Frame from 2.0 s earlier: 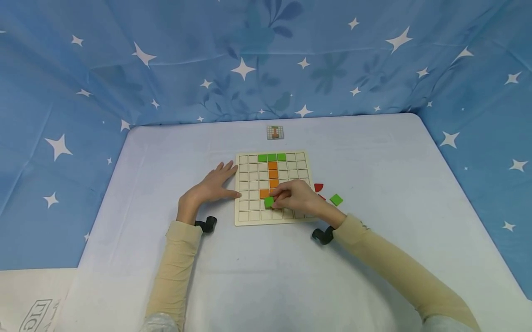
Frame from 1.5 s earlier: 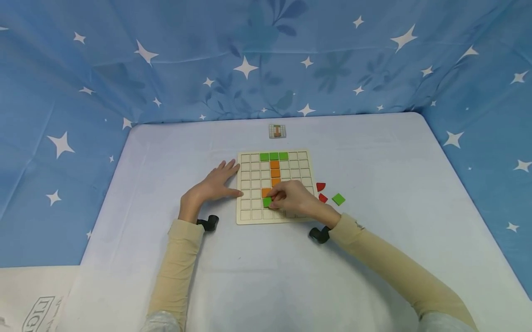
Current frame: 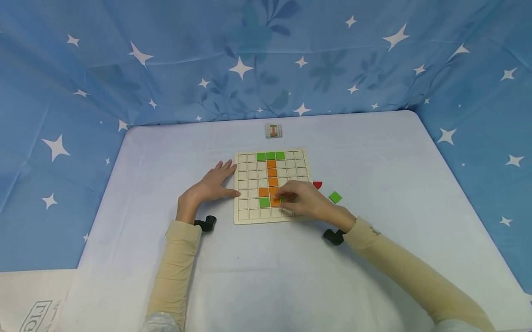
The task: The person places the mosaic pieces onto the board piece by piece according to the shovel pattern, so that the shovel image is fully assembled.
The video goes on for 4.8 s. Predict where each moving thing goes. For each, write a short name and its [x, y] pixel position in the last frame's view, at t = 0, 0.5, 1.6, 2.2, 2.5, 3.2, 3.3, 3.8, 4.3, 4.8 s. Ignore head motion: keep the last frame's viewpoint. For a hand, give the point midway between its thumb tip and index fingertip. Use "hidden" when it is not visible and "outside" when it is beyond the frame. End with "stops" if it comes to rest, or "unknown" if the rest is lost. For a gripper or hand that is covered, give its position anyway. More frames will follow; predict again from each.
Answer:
green square tile: [335, 197] [335, 197] [334, 196] [334, 196] [334, 197] [331, 196] [330, 196] [325, 197] [316, 201] [308, 202]
right hand: [282, 204] [298, 203] [338, 198] [340, 198] [339, 196] [339, 197] [338, 198] [333, 198] [324, 202] [316, 205]

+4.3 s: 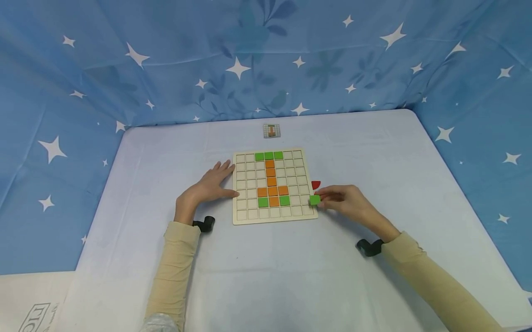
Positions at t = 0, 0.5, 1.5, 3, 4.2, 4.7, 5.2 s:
green square tile: [314, 200] [307, 202] [289, 206] [275, 212] stops
right hand: [322, 201] [314, 204] [296, 207] [280, 214] [303, 199] [320, 189] [321, 184]

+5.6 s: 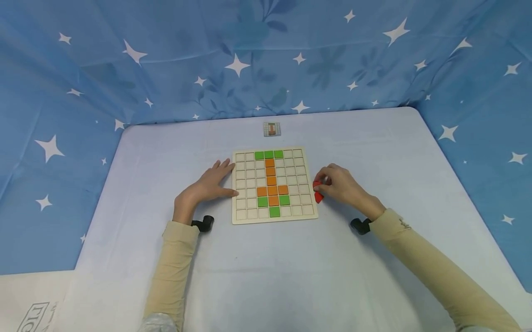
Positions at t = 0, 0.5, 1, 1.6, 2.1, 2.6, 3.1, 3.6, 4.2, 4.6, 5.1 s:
red quarter-circle tile: [317, 184] [317, 183] [315, 185] [307, 193] [297, 200] [289, 209] [284, 210] [284, 210] [280, 207] [272, 202] [266, 206]
right hand: [321, 186] [319, 187] [320, 185] [312, 194] [302, 202] [294, 208] [289, 211] [289, 211] [282, 209] [275, 204] [268, 210]

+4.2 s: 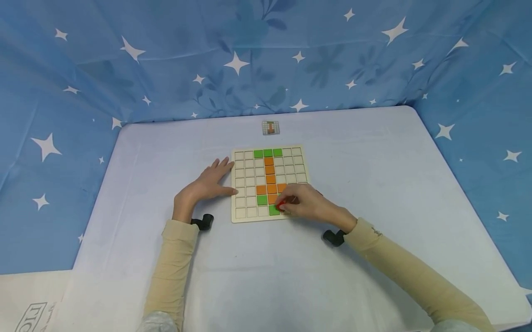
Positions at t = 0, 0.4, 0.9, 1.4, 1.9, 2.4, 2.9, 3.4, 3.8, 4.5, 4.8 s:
red quarter-circle tile: [280, 206] [272, 200] [265, 204] [263, 206] [261, 210] stops
right hand: [282, 208] [275, 203] [267, 209] [265, 211] [264, 212] [264, 212] [264, 213] [266, 214] [263, 214] stops

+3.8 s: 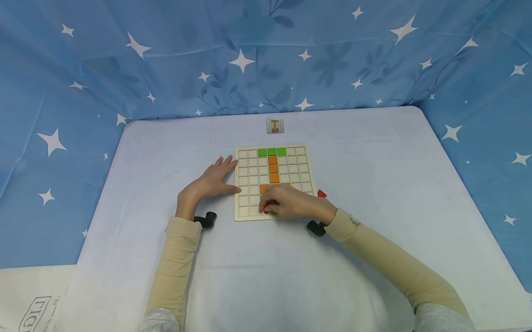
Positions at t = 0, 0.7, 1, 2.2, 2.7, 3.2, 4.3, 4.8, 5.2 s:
right hand: [267, 213] [265, 212] [265, 212] [274, 208] [292, 203] [308, 200] [327, 198] [329, 199] [324, 195]

